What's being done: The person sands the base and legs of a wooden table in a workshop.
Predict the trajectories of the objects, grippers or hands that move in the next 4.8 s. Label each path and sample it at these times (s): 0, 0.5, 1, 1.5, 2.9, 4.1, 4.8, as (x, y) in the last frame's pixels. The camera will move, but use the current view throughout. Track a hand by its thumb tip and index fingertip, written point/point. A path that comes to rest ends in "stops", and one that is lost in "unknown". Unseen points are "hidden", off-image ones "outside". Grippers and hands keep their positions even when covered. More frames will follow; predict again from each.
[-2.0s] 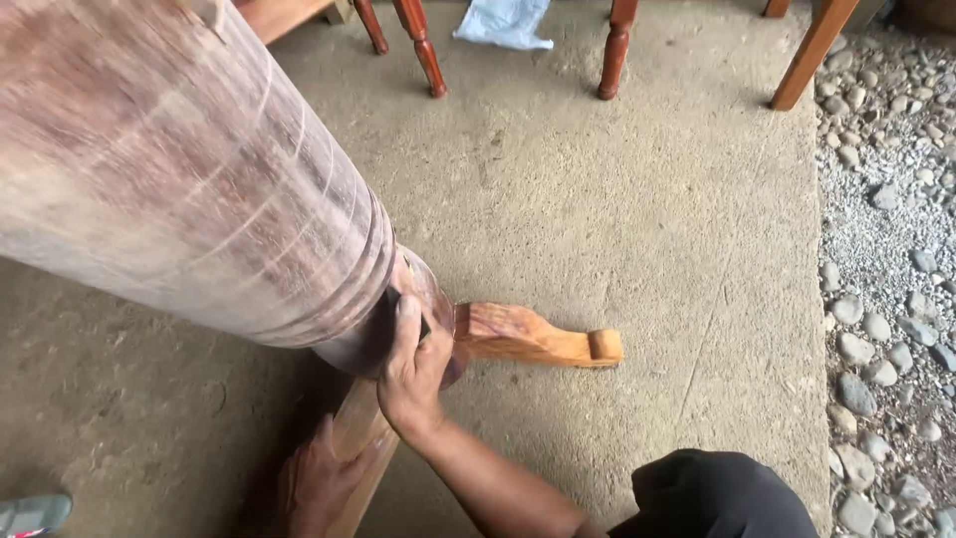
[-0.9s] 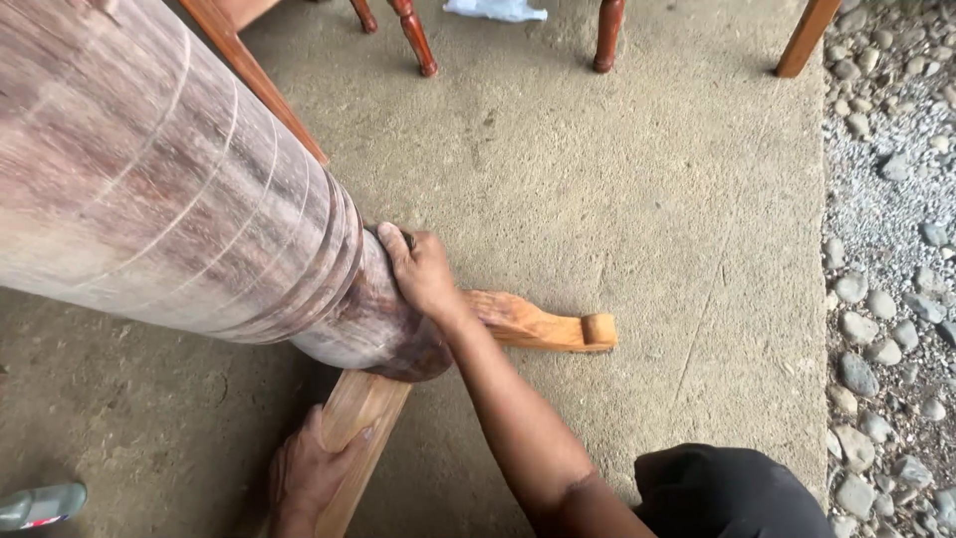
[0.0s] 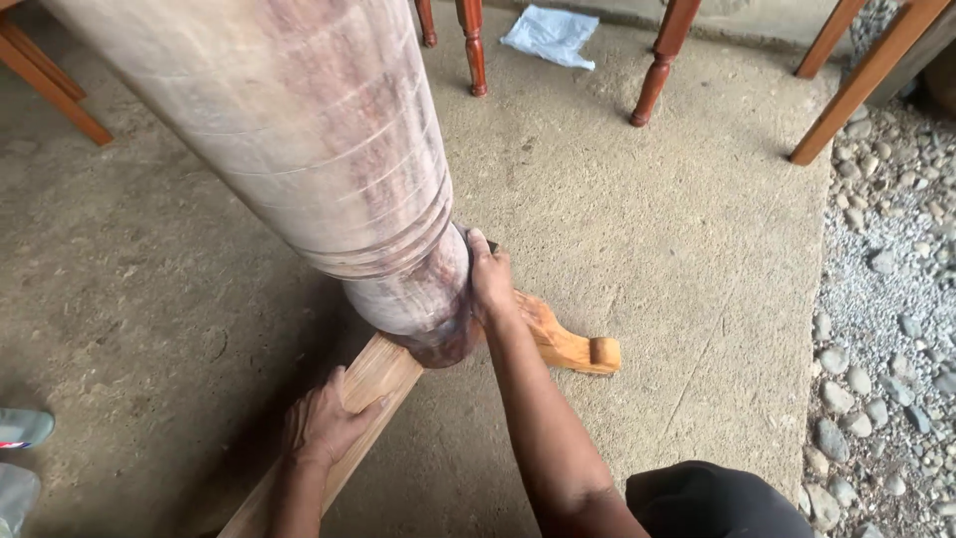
dark gray sandpaper piece: (484, 250) (474, 270) (476, 293) (494, 289) (477, 297) (479, 271) (472, 244)
left hand: (387, 402)/(338, 368) (383, 404)/(340, 367) (375, 405)/(334, 367) (390, 401)/(352, 365) (393, 394)/(354, 356) stops
right hand: (478, 235)/(466, 243) (481, 258)/(464, 245) (479, 270)/(464, 254) (507, 255)/(502, 250) (492, 283)/(490, 267) (486, 266)/(479, 253) (488, 244)/(494, 222)

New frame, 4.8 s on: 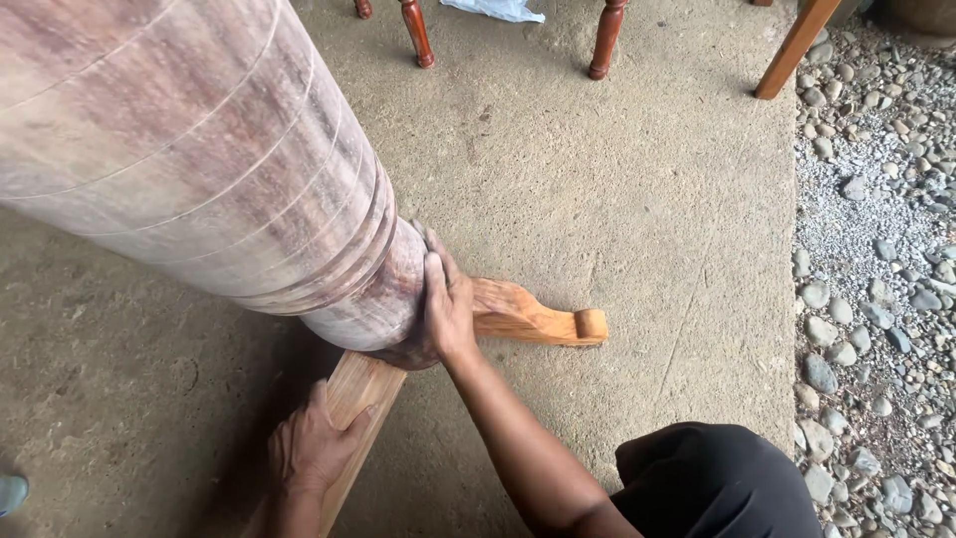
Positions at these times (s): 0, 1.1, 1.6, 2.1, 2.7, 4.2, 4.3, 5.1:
dark gray sandpaper piece: (424, 248) (422, 239) (422, 279) (424, 273) (428, 239) (415, 211) (374, 201) (389, 205)
left hand: (372, 412)/(327, 384) (371, 414)/(323, 387) (371, 419)/(321, 384) (384, 382)/(340, 364) (407, 369)/(352, 346) (368, 378)/(324, 375) (368, 376)/(324, 371) (378, 361)/(323, 350)
right hand: (441, 246)/(446, 220) (426, 252)/(417, 238) (429, 284)/(432, 255) (426, 258)/(427, 247) (430, 207)/(416, 219) (436, 224)/(412, 213) (408, 207)/(385, 200) (410, 211)/(386, 199)

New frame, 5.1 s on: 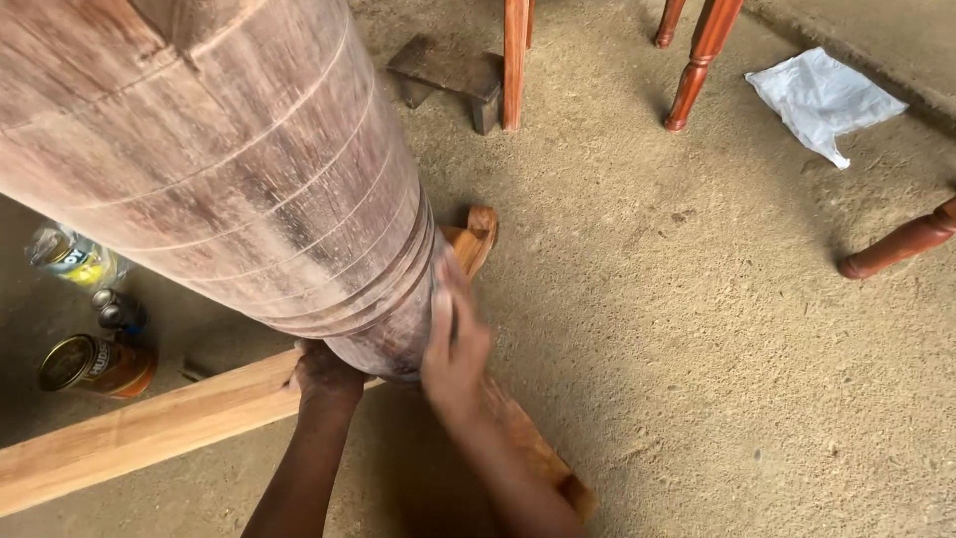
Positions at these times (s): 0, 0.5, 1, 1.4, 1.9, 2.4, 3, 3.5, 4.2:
dark gray sandpaper piece: (439, 272) (458, 295) (521, 381) (492, 380) (450, 360) (443, 263) (465, 270) (459, 278) (468, 282)
left hand: (374, 354)/(348, 309) (378, 361)/(348, 321) (379, 384)/(356, 357) (470, 408)/(475, 398) (390, 350)/(267, 337) (394, 332)/(273, 331) (396, 335)/(277, 329) (394, 335)/(280, 328) (396, 334)/(274, 335)
right hand: (449, 293)/(445, 263) (443, 295)/(438, 266) (540, 364)/(539, 349) (558, 375)/(540, 345) (486, 359)/(494, 312) (454, 291)/(445, 261) (469, 281)/(455, 258) (471, 285)/(459, 265) (474, 284)/(460, 279)

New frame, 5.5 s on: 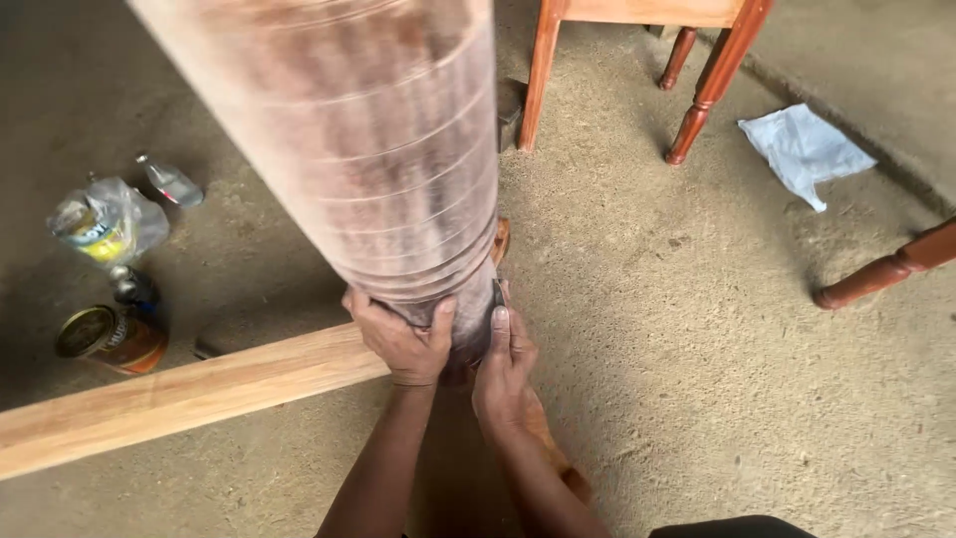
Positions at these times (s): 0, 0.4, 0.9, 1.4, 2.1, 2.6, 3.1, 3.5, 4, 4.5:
dark gray sandpaper piece: (497, 299) (501, 299) (494, 289) (494, 238) (517, 245) (501, 232) (508, 245) (521, 248) (487, 226) (456, 206)
left hand: (451, 299)/(357, 273) (449, 297)/(347, 268) (459, 291)/(346, 271) (464, 288)/(368, 295) (440, 302)/(385, 312) (445, 306)/(381, 319) (443, 322)/(378, 337) (445, 308)/(386, 318) (453, 298)/(387, 310) (446, 300)/(384, 312)
right hand: (502, 294)/(493, 277) (500, 290)/(495, 281) (500, 287)/(491, 282) (497, 233)/(484, 233) (534, 241)/(515, 254) (497, 234)/(489, 210) (516, 243)/(499, 222) (529, 257)/(515, 233) (496, 214)/(474, 204) (472, 217)/(459, 237)

